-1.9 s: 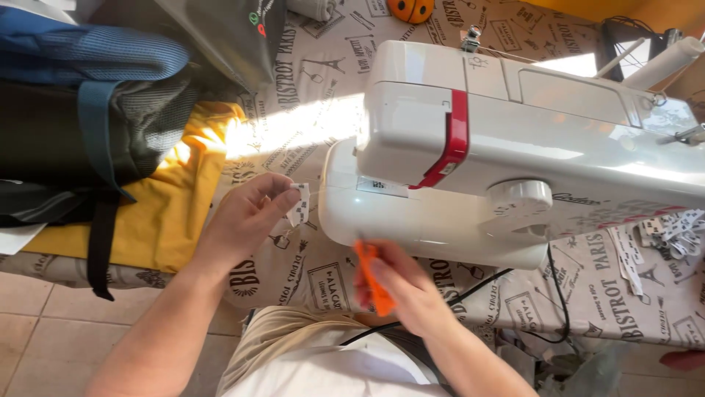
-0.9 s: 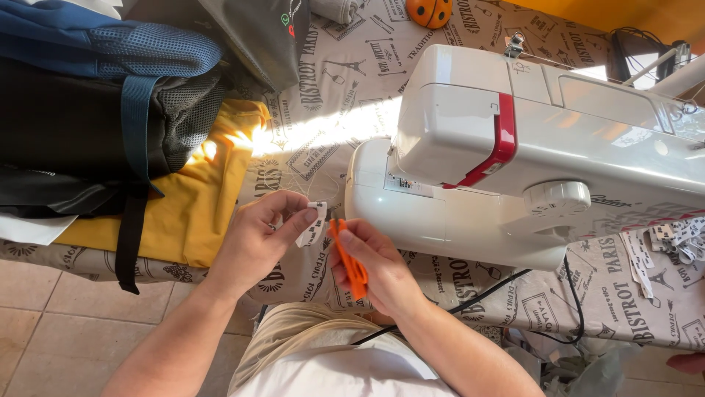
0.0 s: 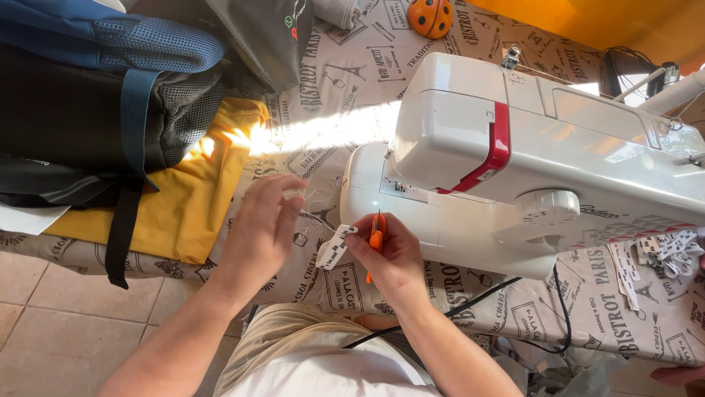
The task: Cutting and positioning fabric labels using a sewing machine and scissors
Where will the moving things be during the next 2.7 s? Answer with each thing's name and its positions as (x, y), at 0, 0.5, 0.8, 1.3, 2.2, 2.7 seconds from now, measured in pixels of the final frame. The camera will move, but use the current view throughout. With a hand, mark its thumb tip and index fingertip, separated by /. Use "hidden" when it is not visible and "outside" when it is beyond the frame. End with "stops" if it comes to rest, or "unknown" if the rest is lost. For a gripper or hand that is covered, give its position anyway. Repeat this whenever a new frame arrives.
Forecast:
orange thread snips: (376, 239) (379, 240) (374, 241) (365, 243) (383, 250) (385, 267)
white printed fabric label: (335, 247) (337, 243) (341, 240) (344, 247) (333, 220) (354, 229)
left hand: (298, 194)/(304, 190) (328, 222)/(334, 231) (335, 227)/(344, 227) (337, 237)/(340, 237) (344, 245)/(349, 242) (324, 246)/(339, 221)
right hand: (349, 236)/(357, 228) (351, 238)/(360, 230) (371, 245)/(367, 230) (358, 249)/(353, 244) (362, 252)/(372, 231) (364, 273)/(380, 240)

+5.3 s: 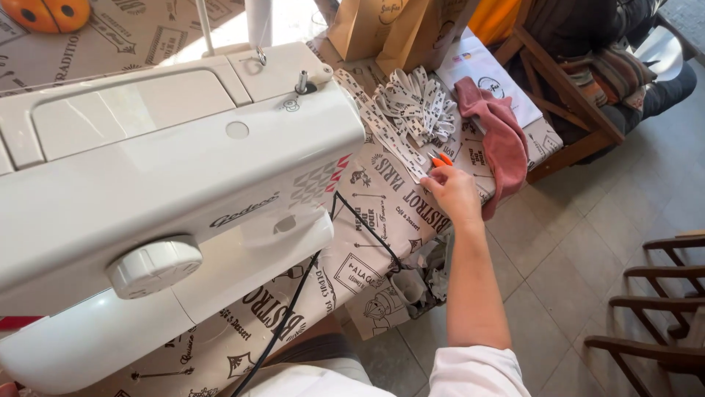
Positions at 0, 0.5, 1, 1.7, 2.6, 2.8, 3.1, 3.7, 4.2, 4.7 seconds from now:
white printed fabric label strip: (408, 161) (419, 172) (432, 230) outside outside outside outside outside outside (212, 396)
right hand: (423, 182)/(430, 178) (430, 174)/(434, 172) (442, 238)/(447, 231) outside/(304, 374) (360, 350)/(354, 357) (328, 391)/(322, 383) outside (233, 396)/(232, 358) outside/(219, 392) (219, 389)/(225, 377)

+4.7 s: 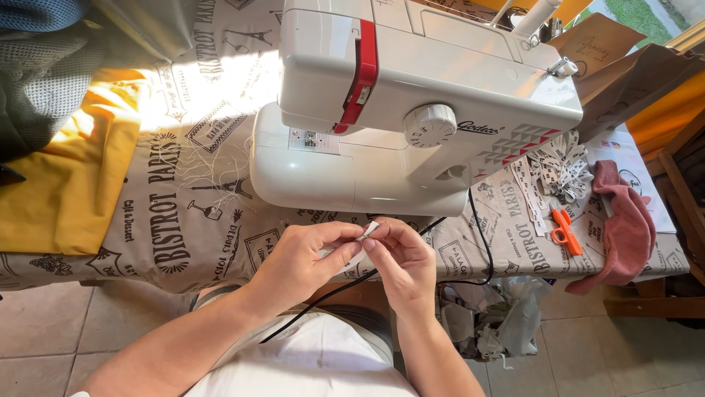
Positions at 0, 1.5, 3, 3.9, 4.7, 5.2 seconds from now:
white printed fabric label strip: (359, 243) (371, 235) (382, 229) (373, 234) (373, 231) (362, 234)
left hand: (354, 246)/(369, 239) (355, 237)/(348, 243) (376, 235)/(378, 229) (362, 238)/(367, 237) (355, 238)/(363, 237) (357, 234)/(363, 234)
right hand: (366, 241)/(371, 237) (381, 230)/(411, 238) (380, 229)/(416, 232) (398, 229)/(422, 225) (399, 226)/(413, 216) (364, 234)/(399, 213)

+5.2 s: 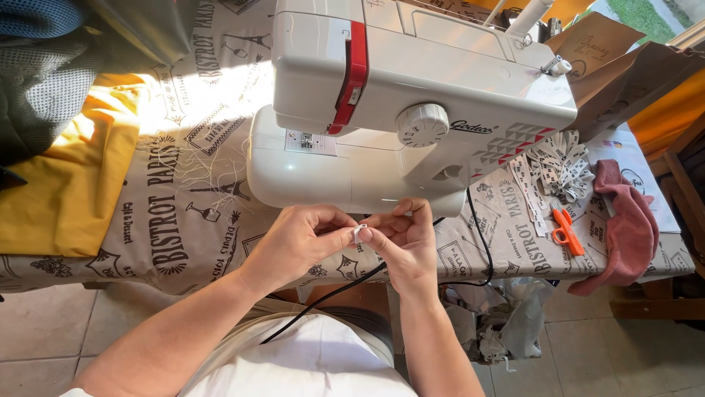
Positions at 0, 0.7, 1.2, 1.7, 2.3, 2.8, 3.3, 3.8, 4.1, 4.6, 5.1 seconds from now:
white printed fabric label strip: (359, 233) (350, 240) (363, 225) (366, 223) (370, 223) (366, 222) (369, 222) (361, 227) (352, 228) (363, 224) (365, 223)
left hand: (353, 233)/(360, 233) (355, 231)/(367, 230) (349, 226)/(360, 226) (348, 224)/(359, 224) (356, 229)/(361, 232) (360, 230)/(362, 225) (356, 214)/(362, 219) (359, 221)/(367, 226) (349, 207)/(367, 236) (358, 217)/(368, 225) (357, 215)/(365, 222)
right hand: (362, 233)/(396, 212) (362, 229)/(401, 214) (375, 226)/(406, 213) (375, 227)/(409, 214) (371, 224)/(408, 213) (369, 222)/(408, 215) (399, 226)/(411, 216) (373, 223)/(406, 211) (376, 219)/(413, 220) (371, 219)/(412, 220) (371, 223)/(409, 209)

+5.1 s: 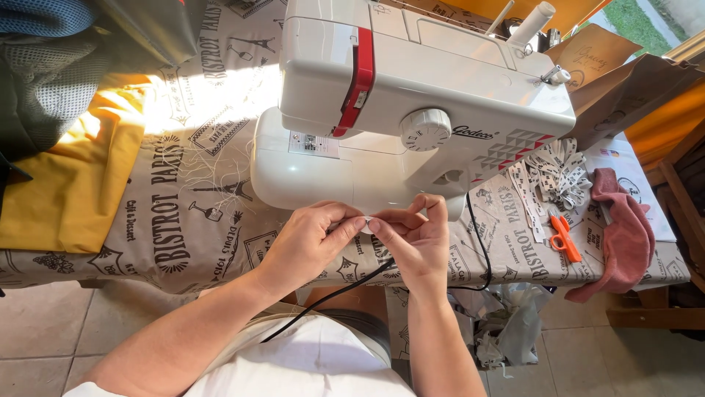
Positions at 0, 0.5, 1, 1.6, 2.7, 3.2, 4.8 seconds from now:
white printed fabric label strip: (367, 225) (355, 211) (338, 201) (283, 170) (272, 143) (274, 140) (257, 125)
left hand: (360, 217)/(367, 224) (303, 213)/(315, 201) (278, 197)/(291, 183) (223, 165)/(237, 156) (298, 170)/(304, 154) (301, 164)/(305, 147) (298, 157)/(302, 144)
right hand: (373, 225)/(410, 212) (405, 209)/(446, 204) (398, 203)/(436, 202) (343, 171)/(373, 173) (326, 148)/(334, 168) (332, 145)/(338, 159) unknown

